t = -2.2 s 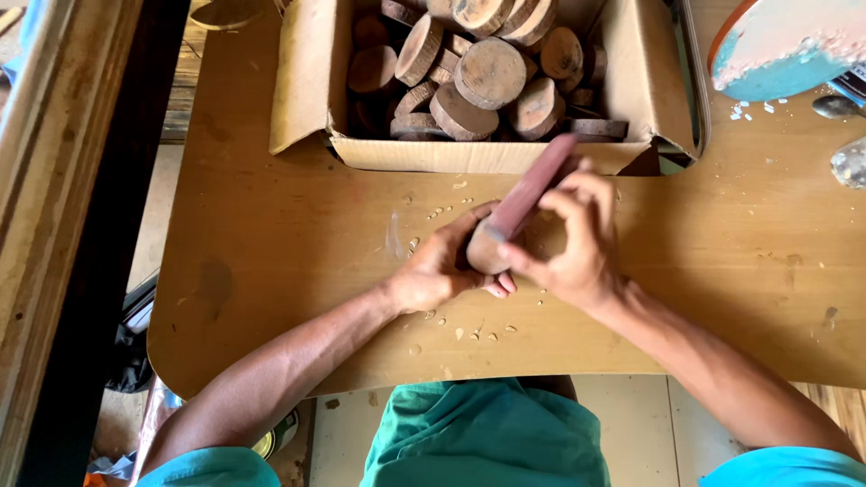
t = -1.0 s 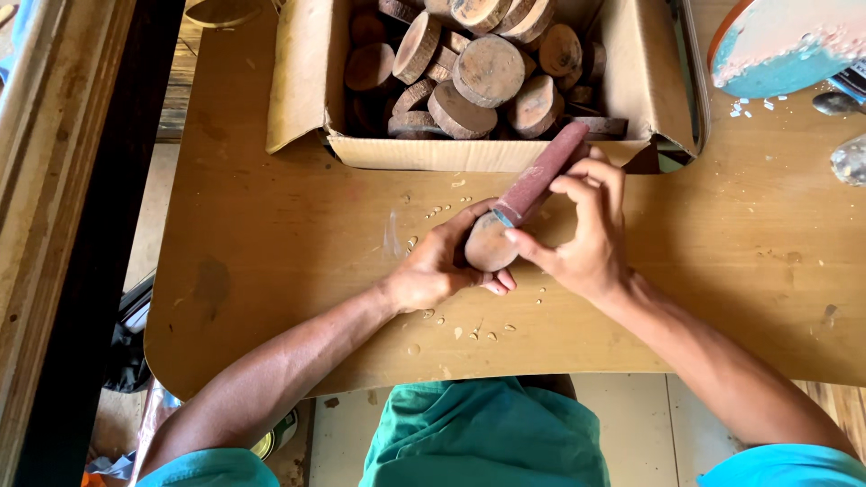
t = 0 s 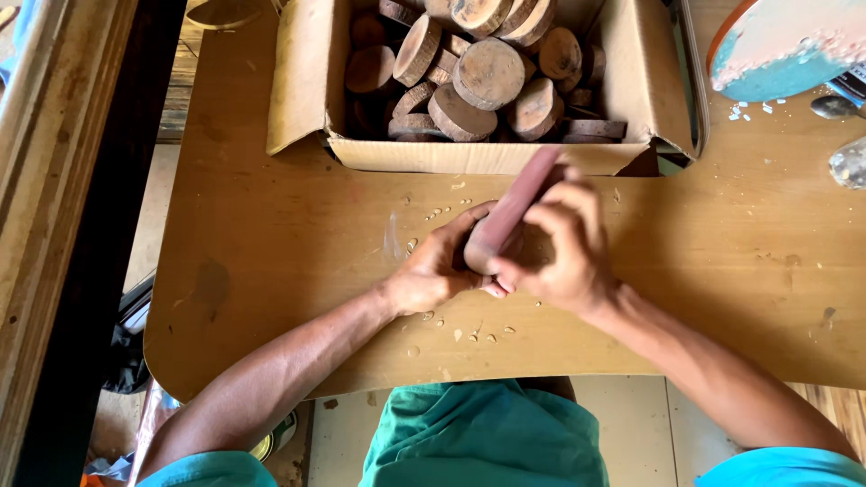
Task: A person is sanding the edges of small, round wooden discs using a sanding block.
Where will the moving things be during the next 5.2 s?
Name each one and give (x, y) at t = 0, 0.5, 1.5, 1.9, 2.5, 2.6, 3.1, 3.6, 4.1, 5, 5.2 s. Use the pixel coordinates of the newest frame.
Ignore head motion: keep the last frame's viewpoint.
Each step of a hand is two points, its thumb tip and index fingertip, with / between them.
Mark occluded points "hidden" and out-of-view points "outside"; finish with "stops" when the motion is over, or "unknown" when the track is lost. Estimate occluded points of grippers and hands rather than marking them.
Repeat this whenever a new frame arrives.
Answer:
round wooden disc: (490, 245) (487, 241) (493, 247) (493, 242) (491, 237) (490, 236) (487, 235) (481, 229) (486, 228) (485, 228) (497, 238)
maroon sandpaper sanding block: (516, 206) (519, 207) (540, 182) (524, 202) (552, 183) (522, 210) (522, 216) (578, 166) (543, 201) (535, 209) (542, 201)
left hand: (494, 286)/(509, 206) (495, 276)/(505, 198) (493, 279)/(509, 208) (496, 278)/(508, 206) (491, 275)/(500, 201) (492, 274)/(499, 197) (493, 269)/(496, 190) (486, 267)/(482, 188) (492, 267)/(495, 194) (496, 256)/(485, 200) (481, 236)/(508, 200)
right hand: (491, 259)/(532, 213) (485, 267)/(526, 219) (503, 237)/(551, 196) (490, 265)/(531, 216) (515, 242)/(562, 200) (495, 274)/(533, 225) (496, 276)/(533, 229) (545, 227)/(598, 171) (522, 271)/(568, 203) (523, 280)/(566, 207) (522, 272)/(574, 197)

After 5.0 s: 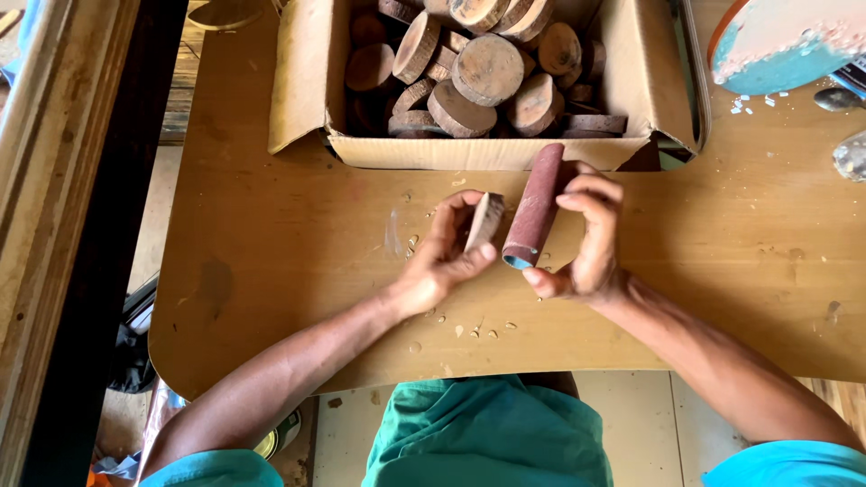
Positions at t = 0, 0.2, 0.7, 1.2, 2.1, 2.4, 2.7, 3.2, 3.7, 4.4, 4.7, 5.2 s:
round wooden disc: (484, 225) (497, 235) (491, 233) (495, 234) (499, 244) (499, 248) (502, 249) (500, 250) (497, 247) (497, 245) (496, 242) (493, 239)
maroon sandpaper sanding block: (534, 206) (541, 197) (531, 193) (512, 209) (523, 194) (509, 212) (523, 202) (507, 219) (521, 202) (505, 237) (518, 220) (511, 237)
left hand: (496, 253)/(484, 197) (480, 232)/(507, 196) (503, 285)/(497, 190) (503, 274)/(506, 194) (499, 281)/(511, 206) (499, 281)/(513, 203) (497, 288)/(513, 212) (495, 283)/(517, 205) (492, 285)/(510, 212) (489, 284)/(504, 211) (491, 283)/(507, 209) (493, 275)/(508, 199)
right hand: (523, 277)/(565, 203) (522, 268)/(573, 193) (510, 258)/(556, 187) (493, 272)/(532, 202) (494, 254)/(542, 189) (483, 269)/(530, 206) (499, 268)/(545, 190) (481, 282)/(525, 207) (492, 273)/(538, 194) (489, 301)/(520, 230) (501, 286)/(535, 227) (509, 302)/(521, 245)

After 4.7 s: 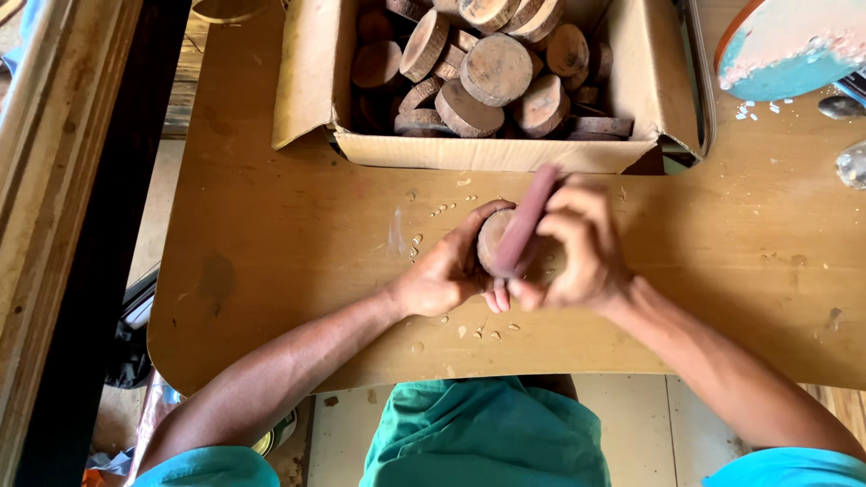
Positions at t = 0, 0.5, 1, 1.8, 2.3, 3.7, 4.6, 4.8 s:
maroon sandpaper sanding block: (526, 221) (518, 237) (540, 212) (517, 236) (518, 230) (537, 208) (511, 239) (534, 209)
right hand: (508, 287)/(543, 227) (515, 302)/(529, 245) (527, 277)/(549, 220) (499, 300)/(523, 240) (496, 288)/(523, 233) (517, 268)/(544, 213) (499, 302)/(516, 246) (517, 274)/(540, 216)

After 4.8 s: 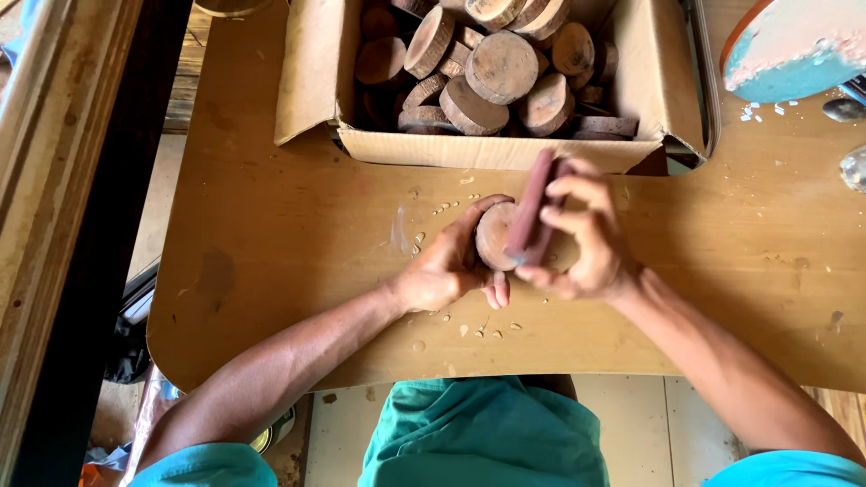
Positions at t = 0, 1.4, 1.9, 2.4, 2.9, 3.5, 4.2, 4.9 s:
maroon sandpaper sanding block: (537, 208) (530, 209) (552, 190) (551, 192) (530, 213) (530, 209) (539, 200) (558, 177)
right hand: (520, 273)/(543, 216) (513, 273)/(539, 213) (528, 252)/(563, 194) (527, 253)/(562, 197) (511, 275)/(540, 216) (511, 276)/(538, 212) (510, 267)/(544, 209) (526, 233)/(570, 180)

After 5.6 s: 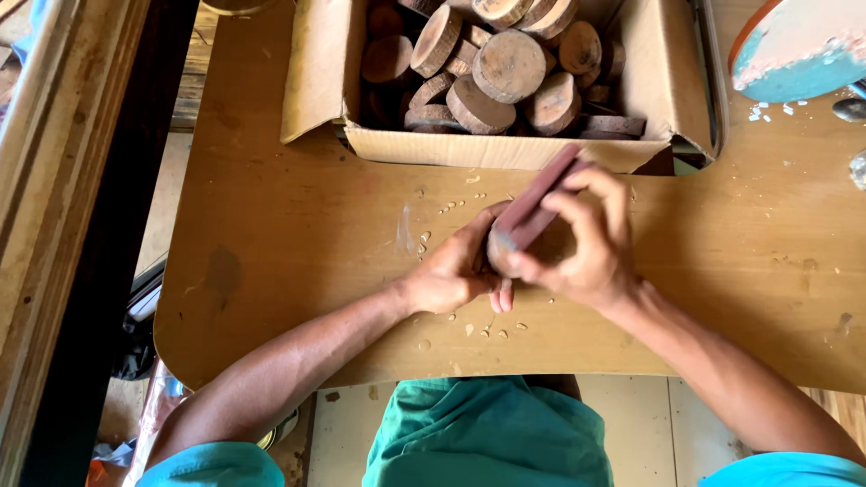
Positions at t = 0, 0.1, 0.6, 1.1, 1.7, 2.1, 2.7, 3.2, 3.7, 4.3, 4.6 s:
maroon sandpaper sanding block: (540, 196) (559, 183) (554, 187) (529, 209) (554, 185) (557, 186) (533, 208) (527, 223) (530, 215) (552, 193) (556, 187)
right hand: (511, 252)/(550, 202) (524, 234)/(572, 183) (522, 241)/(564, 190) (508, 262)/(539, 211) (525, 238)/(565, 192) (527, 237)/(565, 189) (514, 262)/(546, 210) (506, 279)/(532, 225) (508, 268)/(534, 218) (522, 247)/(561, 194) (529, 233)/(568, 185)

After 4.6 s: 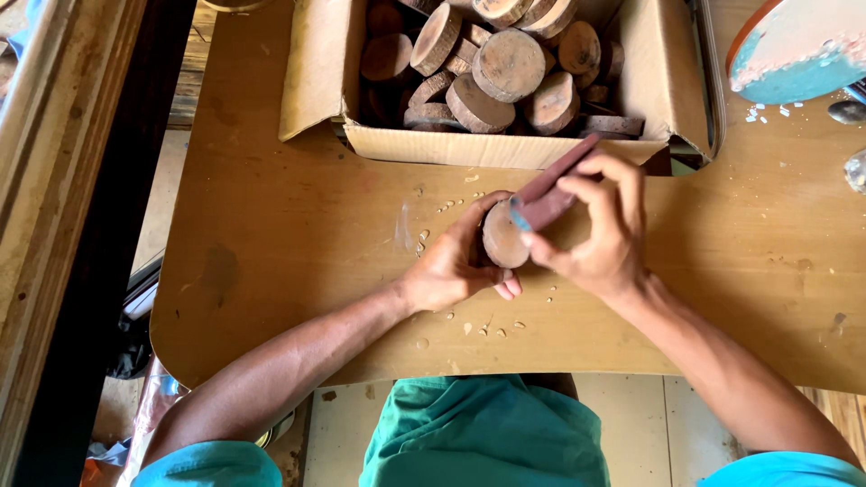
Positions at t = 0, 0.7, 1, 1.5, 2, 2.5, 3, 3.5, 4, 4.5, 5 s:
maroon sandpaper sanding block: (555, 185) (547, 190) (554, 182) (558, 178) (537, 194) (529, 199) (524, 207) (547, 189) (555, 184) (546, 194) (529, 211)
left hand: (508, 276)/(515, 197) (508, 268)/(510, 195) (508, 269)/(510, 196) (506, 269)/(512, 195) (508, 268)/(517, 197) (507, 270)/(515, 191) (509, 263)/(522, 187) (507, 269)/(507, 195) (509, 266)/(504, 193) (507, 265)/(501, 191) (500, 259)/(495, 186)
right hand: (528, 231)/(568, 183) (517, 237)/(556, 187) (523, 227)/(565, 180) (525, 224)/(569, 177) (508, 241)/(546, 191) (503, 249)/(539, 195) (497, 259)/(530, 204) (514, 238)/(558, 189) (524, 229)/(566, 181) (518, 242)/(557, 190) (505, 262)/(537, 211)

